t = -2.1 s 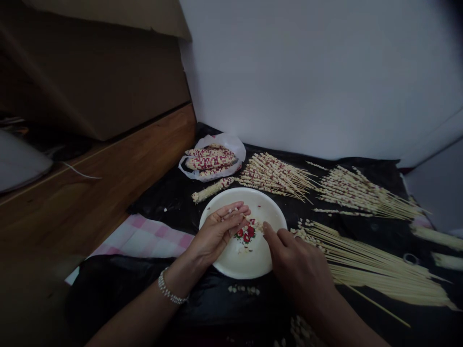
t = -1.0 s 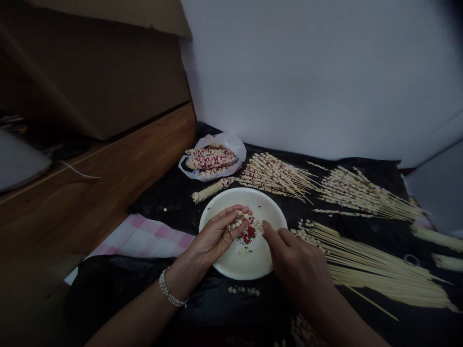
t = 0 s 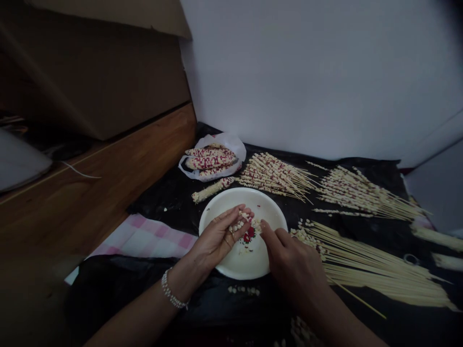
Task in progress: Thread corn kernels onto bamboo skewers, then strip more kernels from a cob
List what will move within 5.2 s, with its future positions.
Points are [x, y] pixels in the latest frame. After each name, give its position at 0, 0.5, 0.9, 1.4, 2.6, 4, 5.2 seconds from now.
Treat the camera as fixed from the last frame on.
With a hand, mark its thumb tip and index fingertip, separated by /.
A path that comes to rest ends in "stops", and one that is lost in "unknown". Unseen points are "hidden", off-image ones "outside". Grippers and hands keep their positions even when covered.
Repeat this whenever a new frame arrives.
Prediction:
bamboo skewer: [315, 268] [315, 268] [316, 264] [317, 263] [317, 263] [303, 251] [310, 183]
handful of corn kernels: [239, 224] [241, 225] [236, 222] [236, 221] [235, 214] [238, 213] [241, 214]
left hand: [238, 209]/[243, 205] [242, 213]/[247, 211] [234, 232]/[241, 208] [242, 227]/[245, 209] [239, 213]/[242, 204] [237, 208]/[239, 206] [238, 199]/[249, 196]
right hand: [276, 243]/[262, 224] [276, 243]/[262, 224] [274, 237]/[265, 221] [272, 236]/[264, 221] [273, 239]/[262, 223] [266, 236]/[264, 210] [292, 171]/[291, 165]

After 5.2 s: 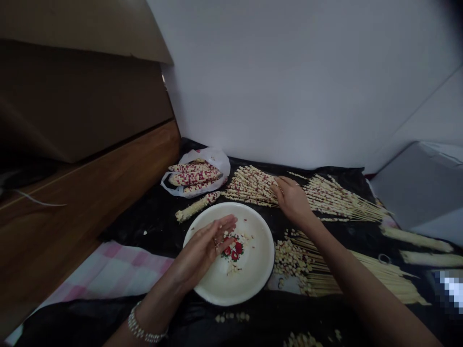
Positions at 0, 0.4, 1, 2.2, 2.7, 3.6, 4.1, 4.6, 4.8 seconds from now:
partly stripped corn cob: [198, 206] [198, 206] [202, 203] [273, 234] [262, 230] [270, 221] [266, 224] [272, 227] [273, 227]
right hand: [272, 187]/[271, 181] [214, 234]/[211, 206] [257, 221]/[248, 211] [277, 221]/[267, 199] [266, 226]/[256, 207] [276, 223]/[268, 201] unknown

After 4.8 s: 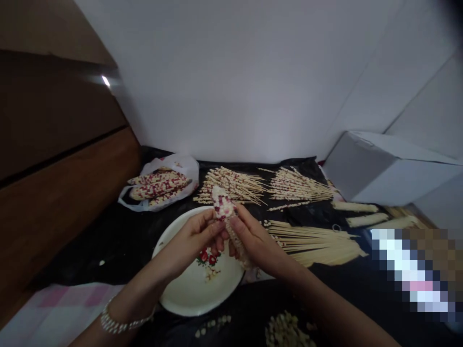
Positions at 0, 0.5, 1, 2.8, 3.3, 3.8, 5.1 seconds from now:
partly stripped corn cob: [231, 226] [234, 220] [238, 233] [222, 250] [221, 249] [221, 249] [221, 243]
left hand: [225, 223]/[224, 232] [229, 221]/[224, 232] [211, 218]/[212, 223] [209, 233]/[211, 236] [211, 229]/[214, 234] [211, 242]/[212, 234] [214, 229]/[217, 234]
right hand: [233, 218]/[223, 205] [232, 230]/[228, 204] [235, 218]/[223, 209] [221, 230]/[210, 219] [219, 229]/[209, 216] unknown

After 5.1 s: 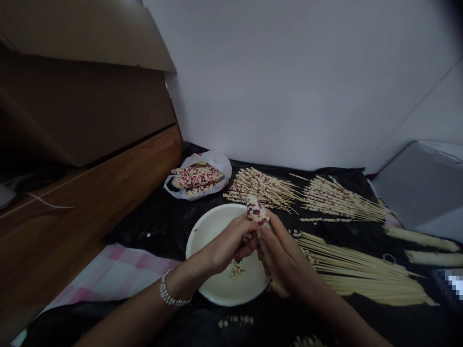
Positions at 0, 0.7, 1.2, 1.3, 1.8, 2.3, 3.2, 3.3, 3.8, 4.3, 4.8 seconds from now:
left hand: [259, 225]/[260, 230] [259, 237]/[262, 229] [258, 233]/[260, 236] [256, 241]/[260, 232] [266, 223]/[261, 231] [258, 224]/[256, 236] [259, 227]/[257, 234] [256, 231]/[254, 238] [257, 224]/[251, 232] [248, 216]/[248, 232] [253, 230]/[252, 231]
right hand: [263, 227]/[258, 208] [264, 227]/[257, 207] [262, 230]/[258, 208] [262, 230]/[257, 209] [262, 234]/[259, 207] [260, 237]/[262, 207] [258, 237]/[260, 207] [257, 239]/[258, 208] [259, 236]/[264, 205] stops

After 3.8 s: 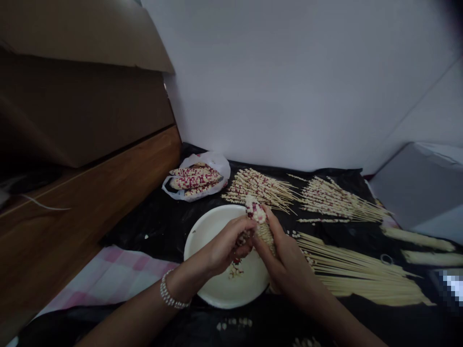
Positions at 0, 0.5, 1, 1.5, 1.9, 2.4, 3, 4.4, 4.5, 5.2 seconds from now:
left hand: [256, 225]/[250, 233] [246, 217]/[247, 233] [252, 231]/[251, 231] [251, 235]/[251, 230] [253, 232]/[250, 230] [248, 219]/[248, 234] [253, 222]/[251, 229] [249, 219]/[249, 235] [251, 223]/[249, 235] [248, 217]/[249, 228]

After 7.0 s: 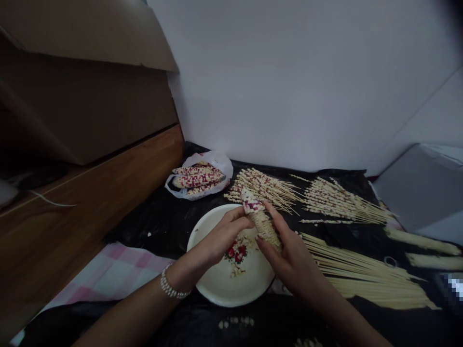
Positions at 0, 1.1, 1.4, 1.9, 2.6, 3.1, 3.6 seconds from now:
left hand: [254, 224]/[262, 218] [253, 227]/[252, 225] [248, 216]/[251, 228] [251, 218]/[252, 227] [254, 219]/[250, 229] [253, 219]/[253, 228] [253, 228]/[252, 228]

